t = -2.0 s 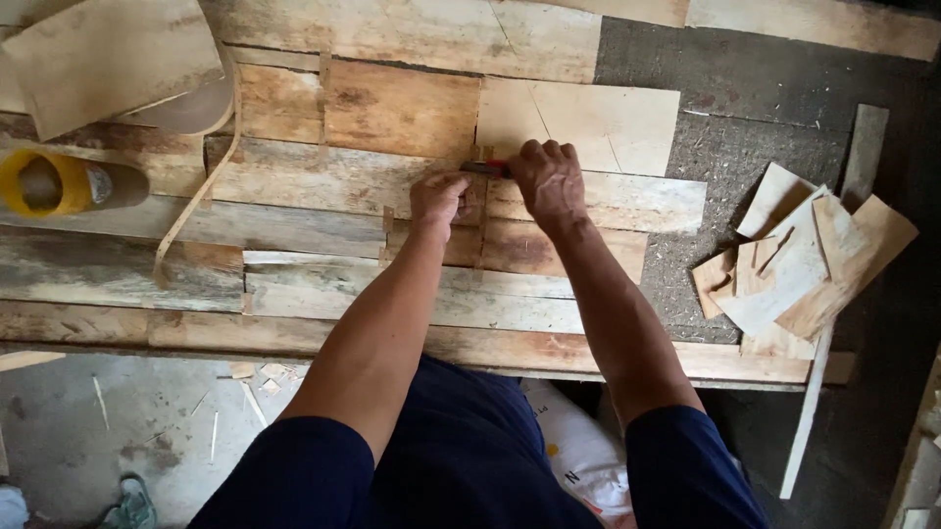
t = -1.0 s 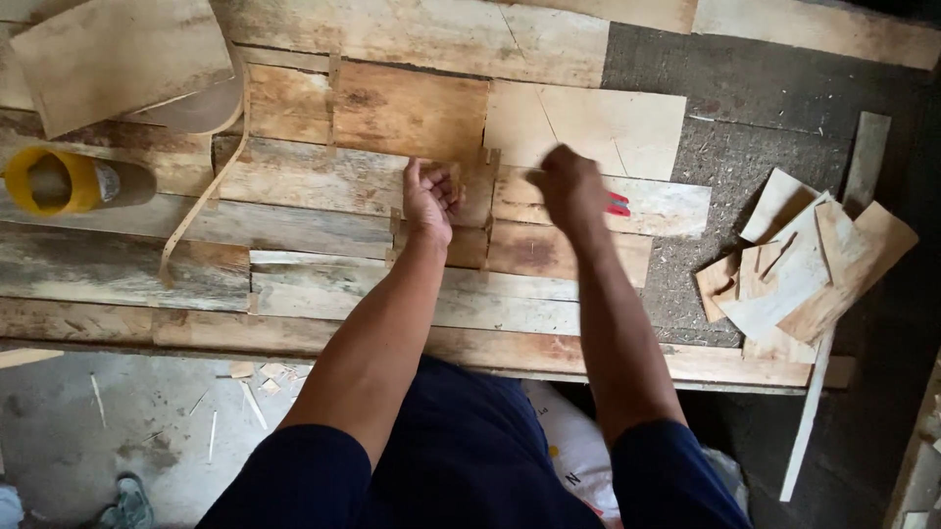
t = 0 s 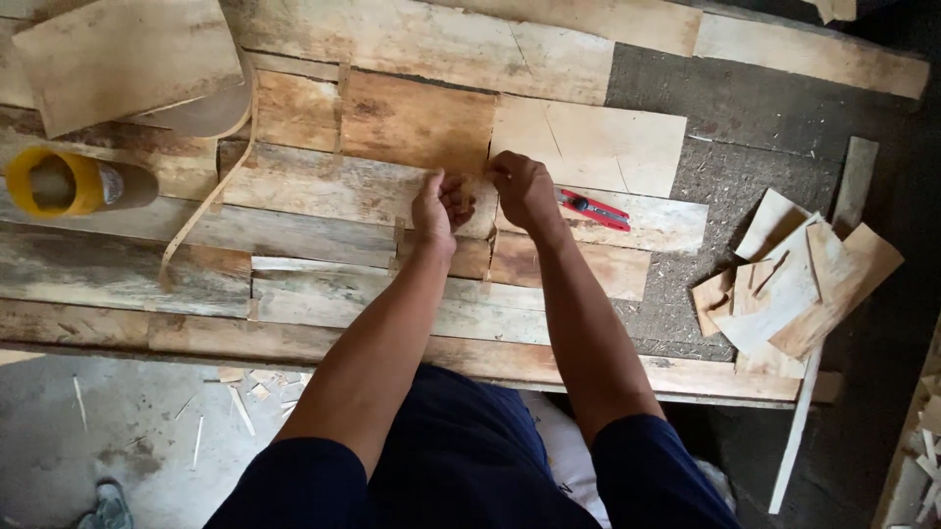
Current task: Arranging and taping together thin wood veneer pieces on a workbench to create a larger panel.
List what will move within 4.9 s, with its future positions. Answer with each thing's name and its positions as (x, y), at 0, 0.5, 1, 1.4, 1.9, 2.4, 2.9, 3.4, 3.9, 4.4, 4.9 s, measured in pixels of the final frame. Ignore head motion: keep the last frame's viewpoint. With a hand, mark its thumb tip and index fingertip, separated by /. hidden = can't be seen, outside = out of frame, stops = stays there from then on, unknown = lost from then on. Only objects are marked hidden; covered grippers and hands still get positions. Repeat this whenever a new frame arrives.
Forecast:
short strip of brown paper tape: (476, 179) (493, 152) (508, 102) (508, 98) (511, 95) stops
left hand: (438, 168)/(460, 179) (500, 156)/(495, 161) (509, 101)/(504, 118) (507, 90)/(504, 105) (513, 82)/(513, 114) (509, 93)/(510, 119) (507, 105)/(508, 116) (512, 102)/(508, 111) (474, 77)/(497, 98) (506, 93)/(504, 104) (469, 105)/(460, 113)
right hand: (497, 171)/(497, 166) (498, 157)/(503, 149) (512, 88)/(514, 91) (522, 79)/(515, 75) (518, 79)/(522, 74) (528, 73)/(540, 59) (527, 58)/(531, 61) (513, 67)/(536, 64) (510, 84)/(528, 47) stops

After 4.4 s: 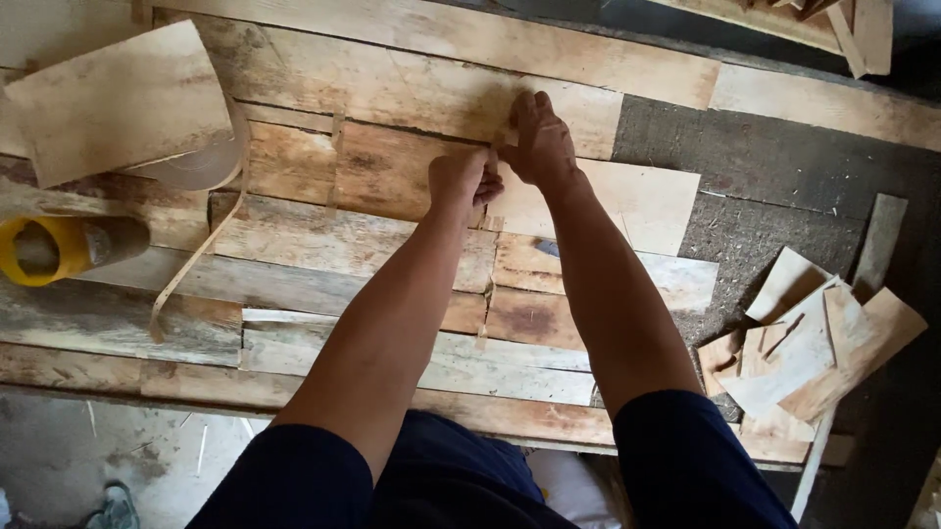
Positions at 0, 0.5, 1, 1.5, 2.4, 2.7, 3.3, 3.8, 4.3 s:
left hand: (493, 157)/(491, 168) (452, 176)/(444, 181) (445, 214)/(424, 171) (449, 222)/(425, 172) (437, 232)/(415, 183) (432, 246)/(418, 202) stops
right hand: (497, 150)/(517, 117) (503, 145)/(519, 114) (504, 159)/(509, 116) (505, 181)/(511, 123) (502, 171)/(506, 121) (487, 173)/(502, 114) (482, 168)/(501, 101) (460, 135)/(462, 115) (462, 129)/(471, 115)

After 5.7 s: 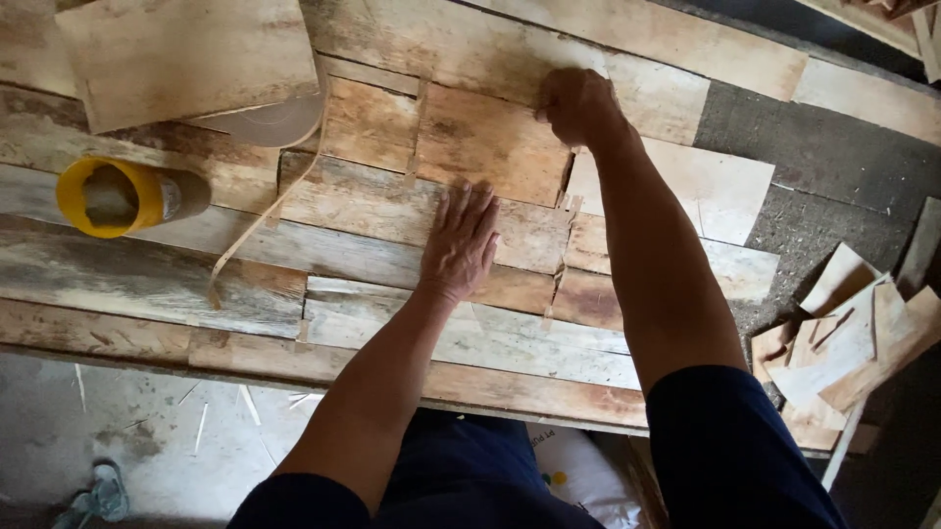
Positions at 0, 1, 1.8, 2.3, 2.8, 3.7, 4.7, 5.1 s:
short strip of brown paper tape: hidden (587, 146) (583, 139) (588, 138) (590, 134) (591, 120) stops
left hand: (499, 236)/(495, 194) (501, 235)/(500, 195) (511, 221)/(515, 173) (501, 168)/(554, 117) (523, 158)/(558, 124) (583, 199)/(559, 119) stops
right hand: (538, 115)/(543, 107) (559, 144)/(594, 139) (586, 135)/(591, 141) (589, 129)/(596, 137) (589, 135)/(596, 138) (628, 59)/(634, 49) (615, 44)/(618, 47) (611, 32)/(609, 42)

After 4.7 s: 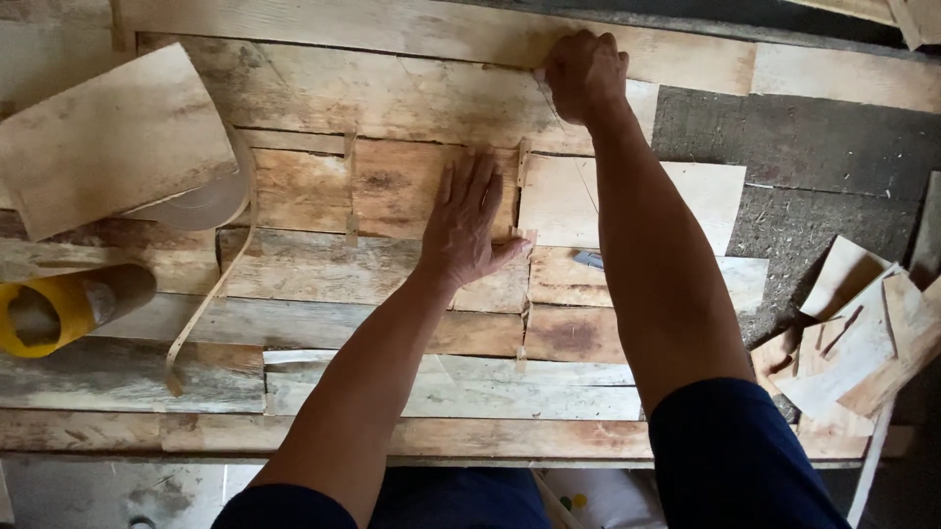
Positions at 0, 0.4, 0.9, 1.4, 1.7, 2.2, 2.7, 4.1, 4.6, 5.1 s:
left hand: (529, 242)/(493, 162) (531, 239)/(494, 164) (531, 241)/(494, 162) (528, 244)/(495, 167) (529, 242)/(496, 165) (528, 242)/(499, 166) (519, 235)/(497, 168) (520, 237)/(520, 176) stops
right hand: (552, 68)/(558, 68) (543, 58)/(545, 66) (526, 97)/(542, 80) (531, 98)/(544, 83) (550, 75)/(554, 63) (509, 154)/(595, 103) (506, 176)/(579, 125) (541, 135)/(598, 107) (519, 155)/(575, 117) (526, 143)/(586, 115)

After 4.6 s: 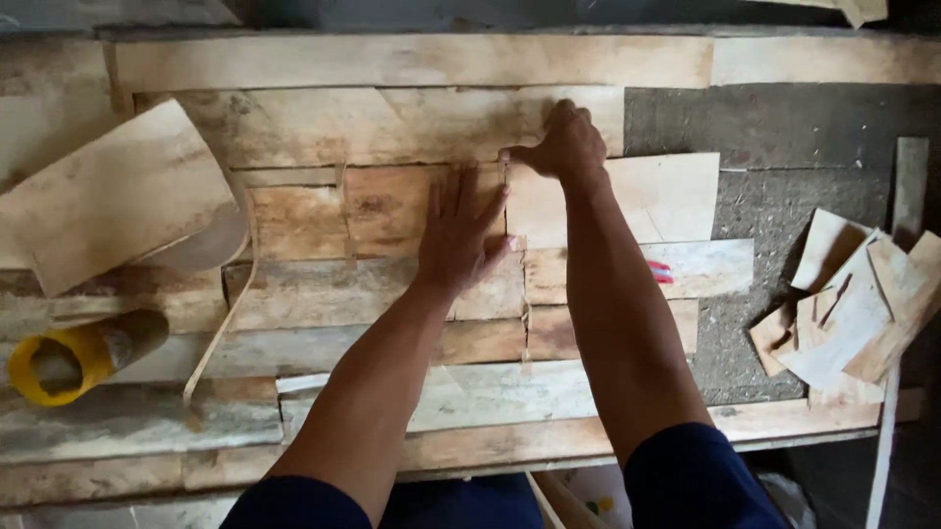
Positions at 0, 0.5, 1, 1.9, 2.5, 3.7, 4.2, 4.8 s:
left hand: (513, 238)/(507, 179) (514, 237)/(505, 179) (511, 234)/(486, 171) (516, 232)/(477, 162) (519, 231)/(478, 159) (514, 219)/(487, 154) (502, 202)/(494, 153) (520, 213)/(489, 152)
right hand: (503, 161)/(554, 117) (509, 149)/(564, 115) (501, 158)/(552, 119) (499, 179)/(549, 99) (509, 143)/(554, 102) (477, 300)/(524, 253) (462, 310)/(500, 264) (479, 318)/(534, 287)

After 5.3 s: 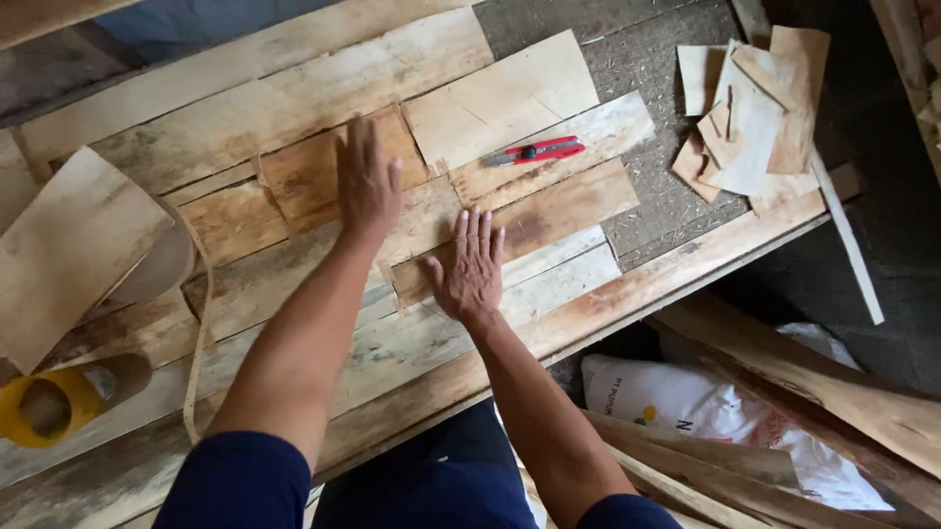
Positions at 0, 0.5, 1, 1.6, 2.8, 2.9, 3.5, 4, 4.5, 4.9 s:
red utility knife: (537, 151) (537, 151) (552, 154) (528, 162) (301, 346) (295, 351) (306, 351) (306, 364) (313, 369) (310, 362)
wide rectangular veneer sheet: (71, 253) (71, 253) (71, 253) (71, 253) (71, 253) (71, 253) (76, 213) outside outside outside
left hand: (394, 156)/(369, 114) (456, 331)/(437, 285) (387, 403)/(337, 372) (380, 394)/(317, 391) (70, 433)/(63, 424) (21, 403)/(20, 393) (56, 290)/(60, 296) outside outside (34, 459)/(28, 457)
right hand: (426, 258)/(466, 213) (549, 223)/(533, 202) (569, 182)/(570, 142) (549, 142)/(548, 135) (346, 360)/(340, 352) (340, 367)/(335, 358) (340, 366)/(341, 359) (340, 375)/(341, 369) (343, 379)/(349, 371) (342, 380)/(349, 371)

